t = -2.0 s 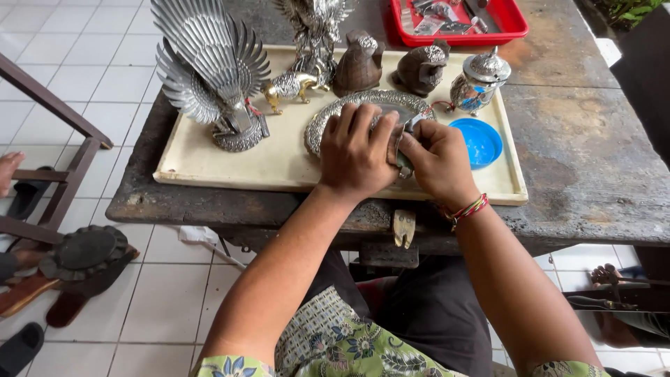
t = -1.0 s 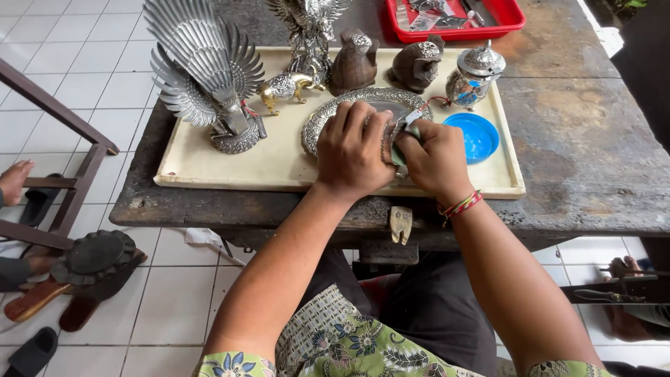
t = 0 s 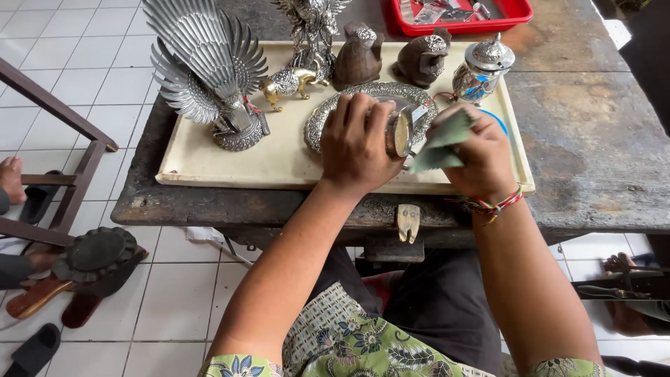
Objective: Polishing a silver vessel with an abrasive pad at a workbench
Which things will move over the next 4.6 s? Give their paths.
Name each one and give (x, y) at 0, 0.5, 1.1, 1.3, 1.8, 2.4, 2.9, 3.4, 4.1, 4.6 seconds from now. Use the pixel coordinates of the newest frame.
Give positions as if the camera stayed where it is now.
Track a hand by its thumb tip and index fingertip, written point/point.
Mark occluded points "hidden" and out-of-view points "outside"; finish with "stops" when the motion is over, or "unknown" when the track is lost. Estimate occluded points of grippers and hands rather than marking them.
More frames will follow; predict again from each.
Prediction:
engraved silver cup with handle: (394, 134) (400, 142) (404, 141) (405, 143) (406, 140) (408, 143) (405, 139) stops
green abrasive pad: (442, 143) (423, 135) (424, 141) (427, 142) (431, 141) (440, 135) (436, 136) (434, 132) stops
left hand: (404, 126)/(391, 113) (393, 128)/(396, 117) (401, 127)/(401, 118) (402, 127)/(403, 117) (404, 124)/(409, 106) (427, 140)/(406, 113) (424, 136)/(403, 109) (421, 127)/(399, 108) (419, 137)/(397, 113) (418, 137)/(397, 114)
right hand: (440, 135)/(436, 129) (406, 131)/(409, 130) (411, 132)/(418, 133) (413, 143)/(420, 136) (418, 135)/(430, 127) (423, 135)/(425, 125) (423, 134)/(429, 128) (422, 132)/(427, 136) (425, 124)/(435, 139) (425, 132)/(431, 138)

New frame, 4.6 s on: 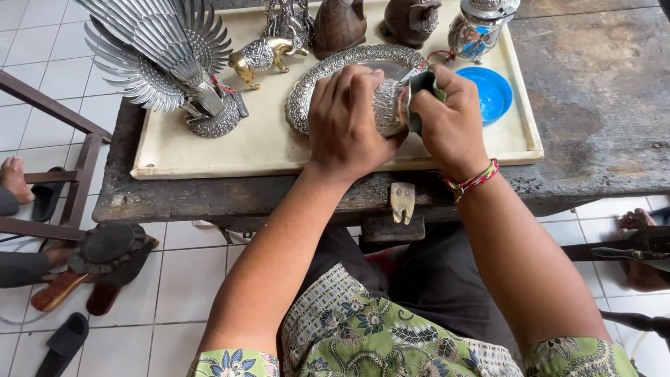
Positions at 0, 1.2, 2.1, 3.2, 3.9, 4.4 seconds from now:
left hand: (406, 107)/(379, 82) (406, 97)/(374, 81) (406, 98)/(375, 82) (406, 102)/(373, 84) (412, 122)/(374, 85) (419, 143)/(379, 92)
right hand: (416, 99)/(422, 106) (416, 97)/(423, 110) (417, 97)/(424, 106) (410, 83)/(418, 106) (404, 93)/(411, 100) (398, 96)/(407, 71)

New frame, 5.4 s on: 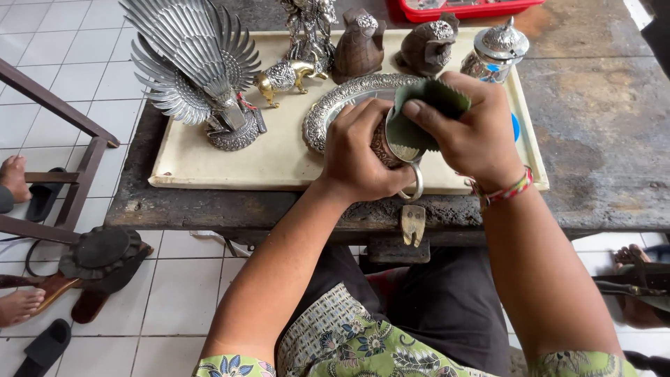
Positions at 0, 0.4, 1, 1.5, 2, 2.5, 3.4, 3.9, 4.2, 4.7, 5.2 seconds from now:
engraved silver cup with handle: (395, 143) (398, 145) (398, 144) (404, 144) (401, 142) (399, 151) (406, 161) (412, 160) (408, 148) stops
green abrasive pad: (423, 111) (422, 123) (424, 124) (470, 85) (467, 119) (418, 109) (428, 125) (432, 85) (451, 130) (441, 123) (460, 110)
left hand: (404, 161)/(399, 118) (427, 164)/(408, 122) (420, 164)/(405, 125) (412, 169)/(407, 116) (417, 162)/(406, 121) (414, 167)/(402, 133) (419, 182)/(407, 151) (420, 191)/(422, 152) (422, 173)/(409, 145) (413, 172)/(412, 141) (414, 172)/(413, 134)
right hand: (408, 107)/(427, 115) (431, 111)/(430, 111) (428, 119)/(425, 113) (465, 76)/(467, 81) (459, 109)/(462, 115) (383, 108)/(400, 111) (408, 140)/(428, 60) (415, 120)/(423, 48) (440, 74)/(453, 87) (440, 133)/(444, 129) (475, 105)/(465, 94)

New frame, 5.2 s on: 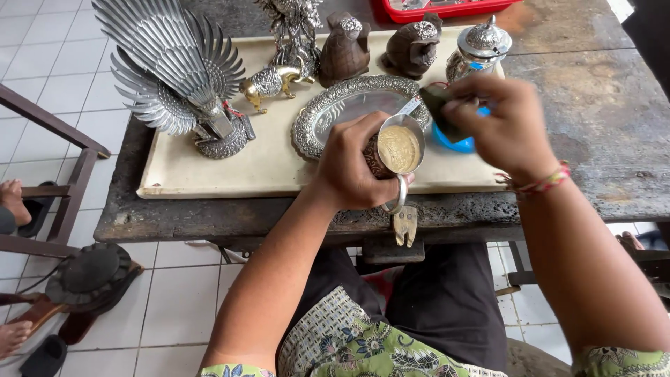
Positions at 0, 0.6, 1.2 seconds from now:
green abrasive pad: (444, 112) (420, 102) (391, 134)
right hand: (460, 105)/(449, 94) (437, 94)/(443, 83) (393, 147)/(398, 142)

